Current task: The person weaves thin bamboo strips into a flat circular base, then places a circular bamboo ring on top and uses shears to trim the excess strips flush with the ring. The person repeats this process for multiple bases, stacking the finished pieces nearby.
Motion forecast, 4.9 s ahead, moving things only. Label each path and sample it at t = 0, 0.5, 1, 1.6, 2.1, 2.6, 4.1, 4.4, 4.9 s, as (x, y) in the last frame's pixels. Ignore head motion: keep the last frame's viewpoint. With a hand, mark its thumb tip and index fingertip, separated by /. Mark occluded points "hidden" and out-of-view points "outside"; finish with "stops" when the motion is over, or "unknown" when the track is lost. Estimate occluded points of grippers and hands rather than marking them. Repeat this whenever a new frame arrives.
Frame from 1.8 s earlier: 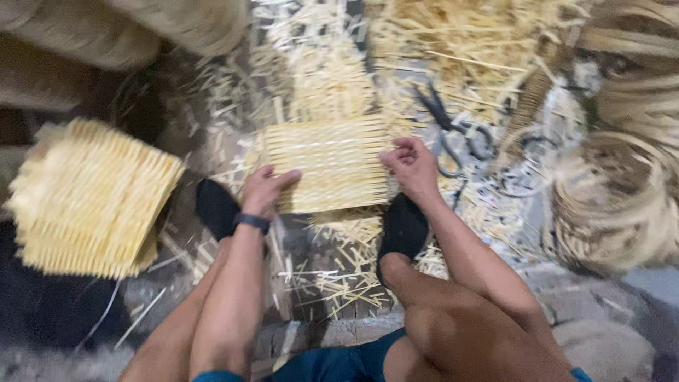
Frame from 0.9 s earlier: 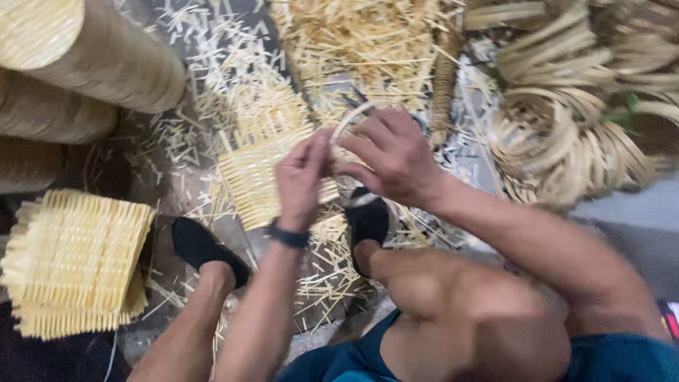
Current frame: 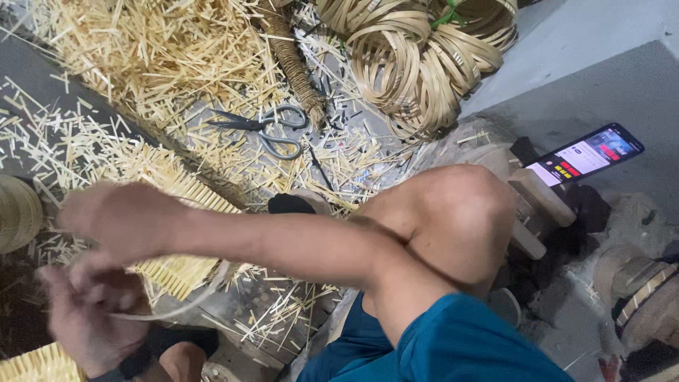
woven bamboo mat: (186, 239) (186, 239) (186, 239) (186, 239) (186, 239) (186, 239) (184, 232) (176, 228) (178, 235)
thin bamboo ring: (159, 271) (134, 267) (187, 228) (188, 221) (196, 220) (195, 227) (201, 233) (193, 230) (199, 233)
left hand: (37, 284)/(91, 286) (51, 287)/(66, 311) (115, 268)/(113, 266) (155, 255)/(146, 255) (170, 254)/(159, 255) (165, 254)/(159, 253) (148, 217)/(149, 214) (141, 214)/(144, 212) (152, 214)/(156, 215)
right hand: (80, 265)/(75, 230) (109, 215)/(142, 237) (173, 200)/(179, 190) (193, 199)/(196, 192) (204, 193)/(204, 186) (203, 197)/(204, 190) (219, 255)/(231, 257) (199, 237)/(220, 235) (153, 201)/(165, 201)

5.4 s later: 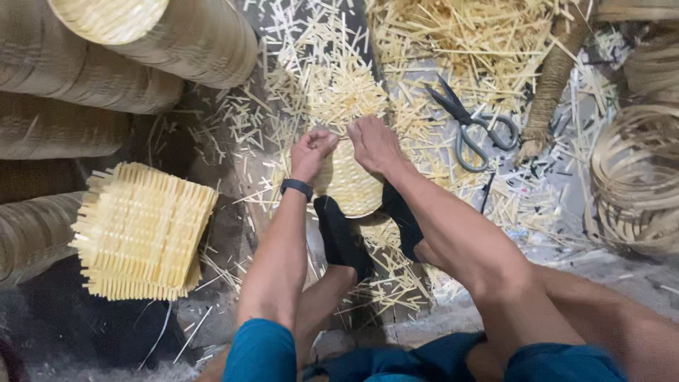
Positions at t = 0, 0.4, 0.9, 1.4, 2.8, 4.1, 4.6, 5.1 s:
woven bamboo mat: (350, 178) (350, 185) (365, 163) (343, 169) (374, 175) (374, 184) (370, 179) (367, 174)
thin bamboo ring: (350, 176) (350, 178) (366, 164) (345, 171) (378, 180) (376, 185) (371, 185) (372, 180)
round wooden mold with block handle: hidden hidden hidden (343, 169) (377, 180) (378, 184) (372, 184) (372, 181)
large metal shears: (467, 121) (467, 121) (467, 121) (452, 119) (433, 158) (418, 159) (436, 157) (404, 156)
left hand: (334, 133)/(329, 132) (315, 168)/(316, 171) (351, 149)/(345, 130) (350, 194)/(320, 165) (385, 201)/(364, 156) (369, 200)/(377, 164) (378, 203)/(377, 167) (382, 198)/(360, 157)
right hand: (347, 122)/(349, 123) (308, 157)/(328, 150) (504, 123)/(517, 111) (475, 164)/(484, 144) (442, 172)/(458, 154) (441, 167)/(452, 157) (445, 161)/(451, 149) (421, 170)/(440, 147)

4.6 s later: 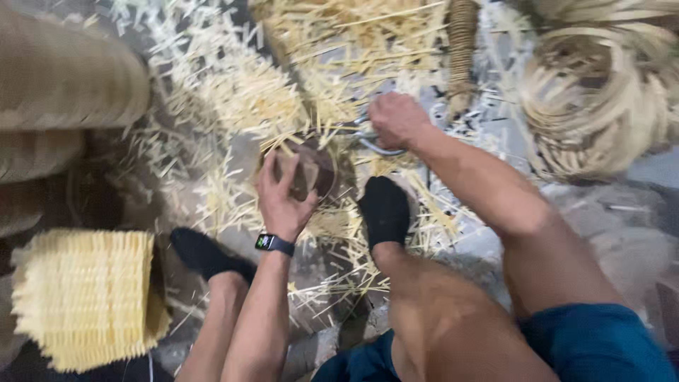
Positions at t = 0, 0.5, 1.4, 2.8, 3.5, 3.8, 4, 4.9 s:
large metal shears: (363, 129) (332, 137) (342, 139) (341, 143) (366, 113) stops
left hand: (313, 193)/(299, 156) (316, 185)/(279, 151) (298, 204)/(286, 157) (317, 188)/(277, 161) (286, 163)/(278, 156) (284, 163)/(276, 157) (283, 160)/(276, 151) (305, 213)/(309, 215)
right hand: (374, 131)/(377, 116) (352, 146)/(365, 118) (362, 146)/(376, 129) (362, 153)/(379, 135) (333, 152)/(337, 150) (328, 151)/(332, 147) (328, 150)/(332, 146) (338, 184)/(338, 184)

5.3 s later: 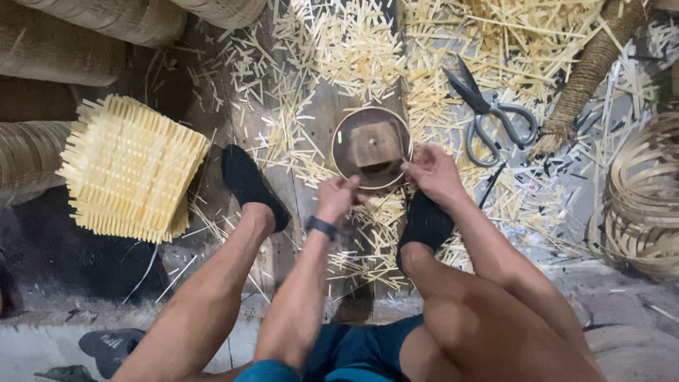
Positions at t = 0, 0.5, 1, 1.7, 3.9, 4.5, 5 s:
woven bamboo mat: hidden (358, 146) (369, 140) (359, 131) hidden hidden hidden
thin bamboo ring: (371, 147) (366, 147) (376, 142) (359, 131) hidden hidden hidden
round wooden mold with block handle: (372, 146) (373, 147) (383, 143) (478, 129) (470, 129) (319, 150) (314, 173)
woven bamboo mat: (136, 166) (136, 166) (136, 166) (136, 166) (136, 166) (136, 166) (119, 163)
left hand: (356, 176)/(355, 181) (352, 143)/(350, 126) (357, 129)/(358, 123) (401, 147)/(389, 131) outside (198, 138)/(204, 117) (150, 194)/(140, 192)
right hand: (401, 162)/(410, 150) (376, 161)/(394, 138) (386, 158)/(396, 140) (468, 142)/(512, 122) (473, 136)/(512, 122) (388, 136)/(382, 128) (403, 129)/(405, 115)

